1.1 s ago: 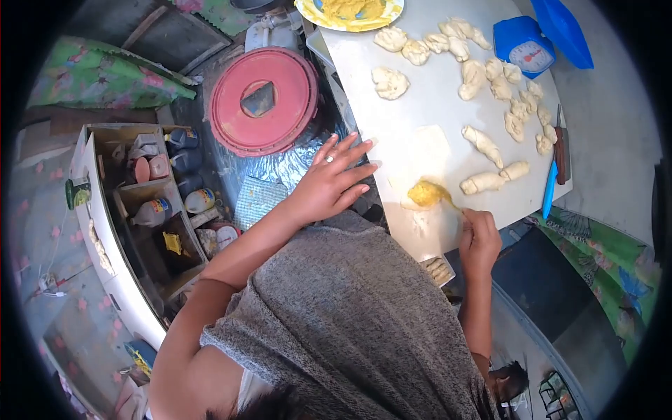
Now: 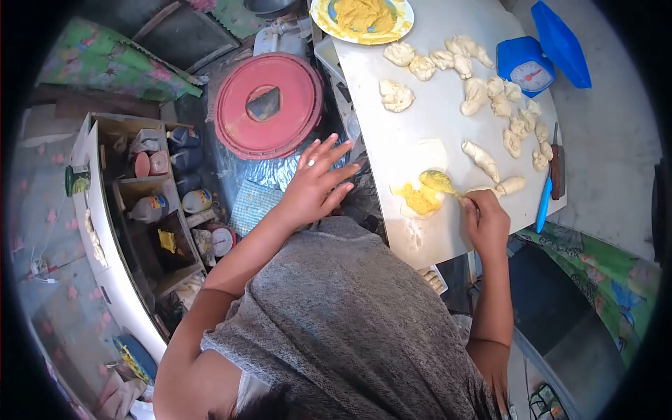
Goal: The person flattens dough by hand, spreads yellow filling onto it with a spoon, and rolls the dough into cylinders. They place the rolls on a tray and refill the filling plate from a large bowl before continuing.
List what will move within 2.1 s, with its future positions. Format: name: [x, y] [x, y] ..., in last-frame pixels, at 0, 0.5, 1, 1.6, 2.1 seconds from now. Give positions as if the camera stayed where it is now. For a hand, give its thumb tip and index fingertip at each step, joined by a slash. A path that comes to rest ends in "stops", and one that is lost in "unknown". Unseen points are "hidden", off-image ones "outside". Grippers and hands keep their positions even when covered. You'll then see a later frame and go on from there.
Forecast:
spoon coated in yellow filling: [445, 186] [405, 50] [382, 23] [448, 185] [441, 84]
left hand: [350, 188]/[356, 170] [349, 177]/[357, 161] [358, 193]/[364, 180] [362, 206]/[367, 192] [365, 205]/[372, 192]
right hand: [468, 201]/[471, 199] [434, 61]/[438, 59] [404, 32]/[407, 32] [468, 205]/[470, 203] [462, 111]/[458, 120]

